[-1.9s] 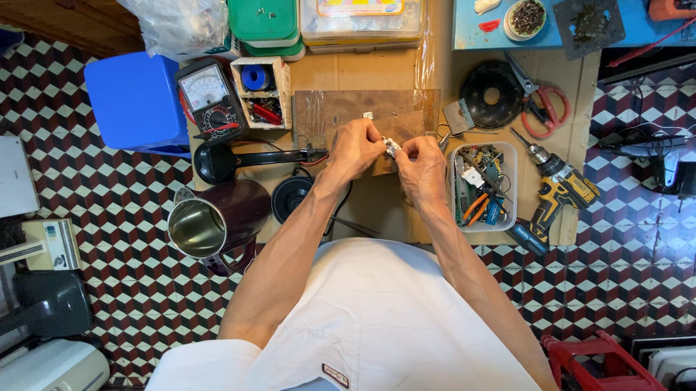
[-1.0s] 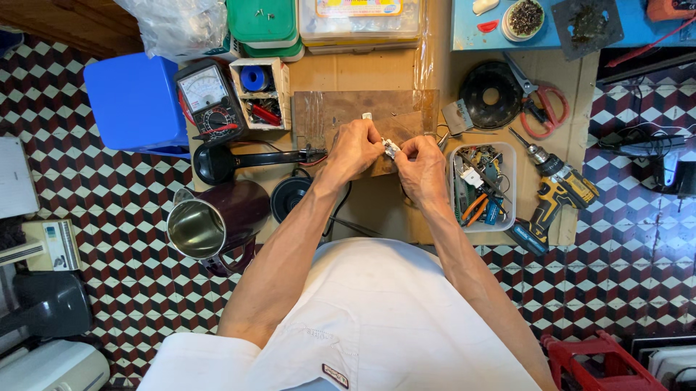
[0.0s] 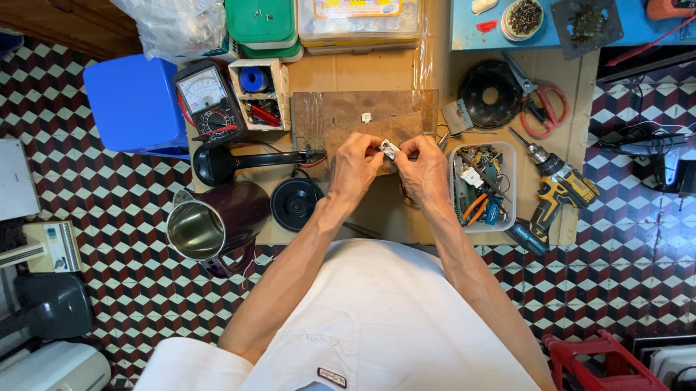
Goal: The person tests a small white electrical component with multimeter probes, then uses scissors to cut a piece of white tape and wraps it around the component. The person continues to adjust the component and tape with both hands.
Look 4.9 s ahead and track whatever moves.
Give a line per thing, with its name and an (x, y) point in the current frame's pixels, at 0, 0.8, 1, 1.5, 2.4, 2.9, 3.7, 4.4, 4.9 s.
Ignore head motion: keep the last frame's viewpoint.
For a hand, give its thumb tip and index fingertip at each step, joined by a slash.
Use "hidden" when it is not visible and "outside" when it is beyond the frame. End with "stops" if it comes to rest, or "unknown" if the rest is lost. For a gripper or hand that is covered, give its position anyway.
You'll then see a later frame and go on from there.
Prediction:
left hand: (380, 153)/(379, 142) (379, 145)/(374, 145) (378, 143)/(373, 143) (378, 143)/(372, 144) (382, 152)/(384, 139) (381, 154)/(380, 141) (380, 156)/(374, 143) (383, 151)/(376, 153) (380, 151)/(373, 155)
right hand: (398, 152)/(404, 155) (386, 154)/(390, 142) (386, 155)/(391, 143) (392, 154)/(405, 155) (394, 147)/(397, 149) stops

